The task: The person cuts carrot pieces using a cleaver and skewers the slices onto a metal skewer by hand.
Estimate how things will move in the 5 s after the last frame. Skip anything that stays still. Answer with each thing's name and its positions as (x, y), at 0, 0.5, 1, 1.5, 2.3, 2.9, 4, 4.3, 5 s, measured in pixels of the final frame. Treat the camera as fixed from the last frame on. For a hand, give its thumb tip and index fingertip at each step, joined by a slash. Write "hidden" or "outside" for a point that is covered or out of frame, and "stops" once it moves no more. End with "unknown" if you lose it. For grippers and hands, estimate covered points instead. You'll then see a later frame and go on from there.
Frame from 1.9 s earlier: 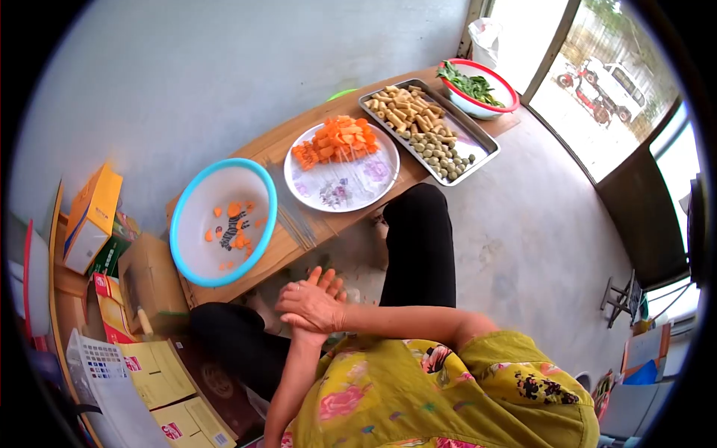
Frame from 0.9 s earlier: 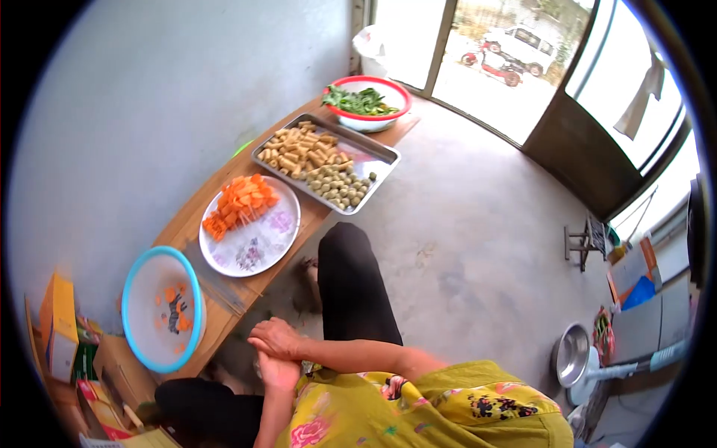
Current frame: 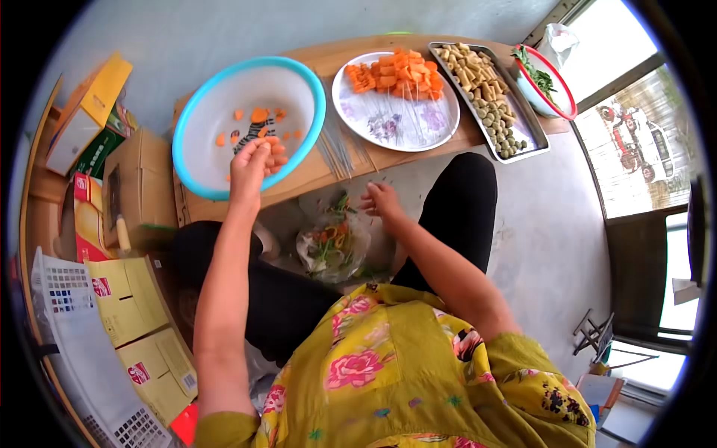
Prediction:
white basin with blue rim: (249, 127) (249, 127) (249, 127) (249, 127) (249, 127) (249, 127) (246, 120) (252, 147) (252, 148)
thin metal skewer: hidden (345, 157) (352, 166) (354, 167) (361, 190) (355, 170) (358, 176) stops
carrot slice: hidden (278, 138) (293, 136) (301, 135) hidden hidden hidden hidden hidden
left hand: (267, 145)/(276, 142) (276, 141)/(283, 140) (290, 139)/(298, 138) (298, 138)/(306, 137) (343, 160)/(345, 160) (367, 218)/(368, 216) (261, 189)/(267, 182) (256, 205)/(262, 202) (248, 164)/(245, 152)
right hand: (368, 184)/(364, 190) (351, 163)/(351, 176) (358, 183)/(360, 186) (363, 186)/(361, 189) (374, 209)/(371, 217) (362, 191)/(349, 193) (389, 195)/(376, 197) (387, 198)/(375, 201) (379, 206)/(367, 209)

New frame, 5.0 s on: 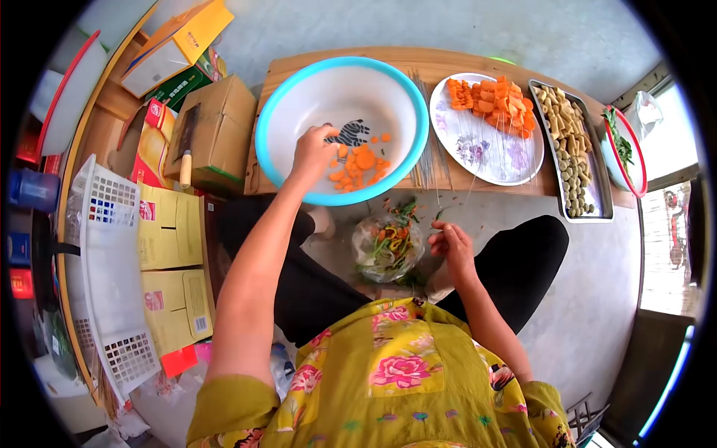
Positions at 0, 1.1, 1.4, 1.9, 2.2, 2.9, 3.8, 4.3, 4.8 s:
cleaver with wooden handle: (188, 141) (188, 141) (188, 141) (188, 141) (188, 141) (188, 141) (186, 136) (200, 95) (466, 204)
thin metal skewer: (437, 196) (439, 187) (440, 201) (441, 195) (434, 187) (437, 186) (428, 176) (421, 169) hidden
carrot piece: hidden (394, 174) (406, 188) (409, 187) (416, 194) (403, 192) (189, 163) (192, 143) (438, 270)
left hand: (336, 145)/(335, 133) (397, 180)/(394, 170) (406, 193)/(408, 187) (407, 190)/(410, 187) (417, 198)/(420, 196) (402, 195)/(405, 192) (193, 166)/(193, 164) (193, 148)/(195, 142) (439, 274)/(444, 266)
right hand: (448, 226)/(435, 225) (443, 213)/(430, 210) (448, 224)/(435, 222) (442, 214)/(433, 210) (425, 207)/(422, 203) (453, 168)/(442, 165) (463, 135)/(458, 128) (433, 140)/(426, 131) (447, 229)/(433, 222)

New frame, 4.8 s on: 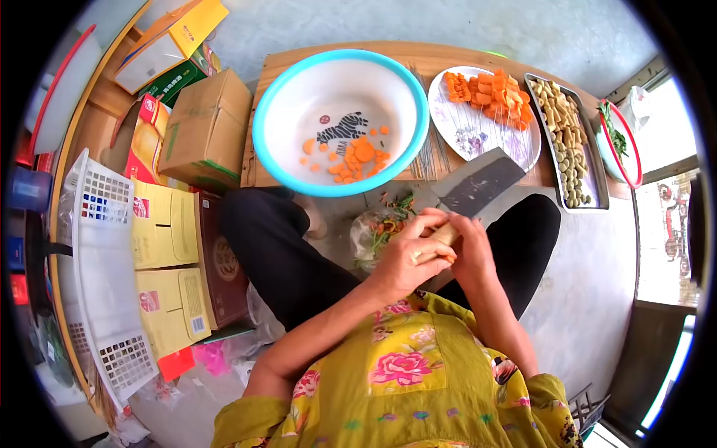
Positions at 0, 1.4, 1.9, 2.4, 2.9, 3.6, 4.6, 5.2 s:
cleaver with wooden handle: (473, 190) (407, 250) (408, 251) (432, 226) (437, 243) (428, 248) (470, 199) (468, 192)
carrot piece: (446, 258) (413, 205) (413, 205) (436, 202) (440, 211) (427, 215) (328, 139) hidden
left hand: (447, 262)/(452, 253) (377, 213)/(410, 205) (379, 212)/(411, 206) (408, 209)/(418, 200) (413, 214)/(416, 209) (409, 219)/(414, 211) (331, 132)/(330, 135) (313, 146)/(310, 147)
right hand: (453, 216)/(438, 211) (458, 259)/(448, 222) (459, 260)/(449, 222) (468, 258)/(461, 219) (474, 262)/(467, 225) (469, 264)/(458, 228) (467, 244)/(461, 243) (464, 238)/(460, 246)

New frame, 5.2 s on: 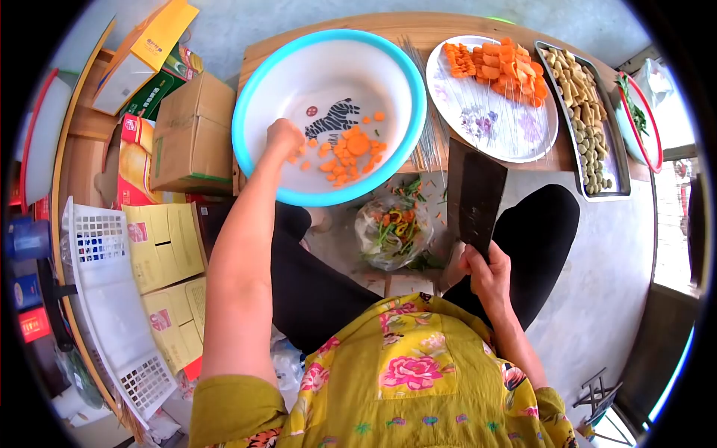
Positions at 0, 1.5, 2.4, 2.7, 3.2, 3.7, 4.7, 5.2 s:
cleaver with wooden handle: (474, 199) (508, 181) (496, 175) (467, 171) (446, 232) (405, 268) (403, 273) (405, 277)
carrot piece: hidden (449, 263) (444, 259) (441, 262) (408, 230) (409, 227) (417, 239) (420, 254)
left hand: (301, 142)/(299, 144) (435, 248)/(431, 235) (431, 247)/(429, 242) (432, 245)/(432, 238) (401, 217)/(407, 208) (377, 233)/(408, 217) (386, 237)/(412, 228) (375, 241)/(429, 247)
right hand: (471, 248)/(465, 256) (444, 253)/(458, 236) (444, 251)/(454, 233) (444, 250)/(451, 233) (469, 268)/(474, 231) (460, 279)/(455, 244) (463, 278)/(456, 244) (466, 277)/(459, 247)

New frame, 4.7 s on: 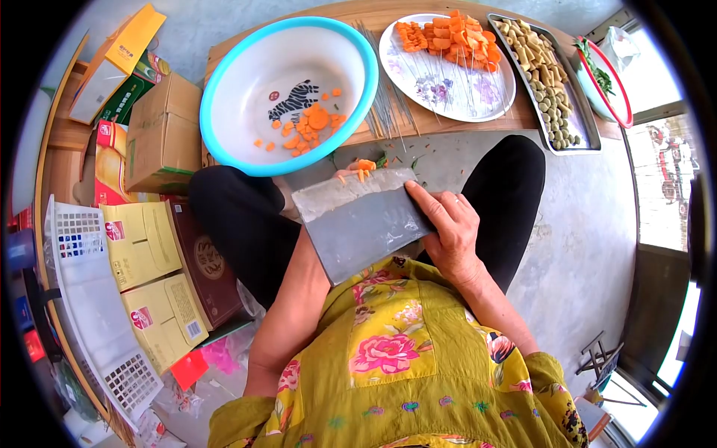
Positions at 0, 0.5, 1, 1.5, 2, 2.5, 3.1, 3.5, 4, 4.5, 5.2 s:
cleaver with wooden handle: (365, 222) (368, 225) (365, 231) (377, 223) (417, 173) (368, 221) (371, 217) (379, 213) (430, 157) (379, 217) (385, 214)
left hand: (339, 178)/(363, 165) (326, 176)/(381, 178) (350, 177)/(365, 173) (352, 188)/(364, 177) (353, 174)/(356, 168) (350, 168)/(360, 165) (328, 169)/(366, 166) (348, 171)/(365, 165) (355, 174)/(360, 168) (353, 174)/(358, 164) (344, 176)/(359, 171)
right hand: (430, 224)/(413, 182) (432, 222)/(416, 184) (431, 223)/(413, 187) (437, 222)/(419, 184) (441, 208)/(435, 179) (431, 226)/(415, 188) (434, 222)/(421, 182) (440, 221)/(425, 182) (443, 207)/(437, 181) (441, 225)/(423, 187) (443, 227)/(425, 188)

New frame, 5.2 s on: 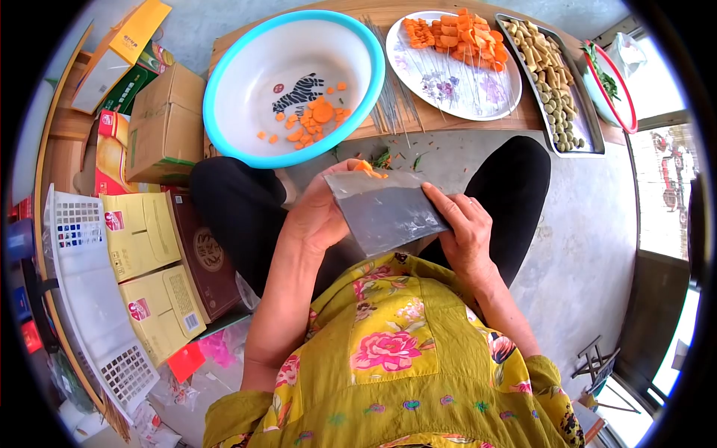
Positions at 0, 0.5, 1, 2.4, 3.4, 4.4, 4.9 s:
cleaver with wooden handle: (389, 209) (425, 173) (464, 147) (435, 100) (449, 116) (441, 115) (363, 203)
carrot piece: (364, 167) (374, 172) (280, 107) hidden hidden hidden hidden
carrot piece: hidden hidden hidden (386, 158) (395, 183) (380, 177) (357, 159)
left hand: (349, 169)/(365, 165) (367, 178)/(378, 171) (277, 108)/(284, 96) (382, 166)/(382, 160) (396, 192)/(392, 180) (373, 178)/(378, 173) (330, 168)/(359, 152)
right hand: (446, 224)/(430, 184) (453, 215)/(446, 181) (456, 201)/(448, 203) (403, 167)/(410, 156) (406, 185)/(415, 176) (412, 190)/(416, 174) (432, 213)/(412, 177)

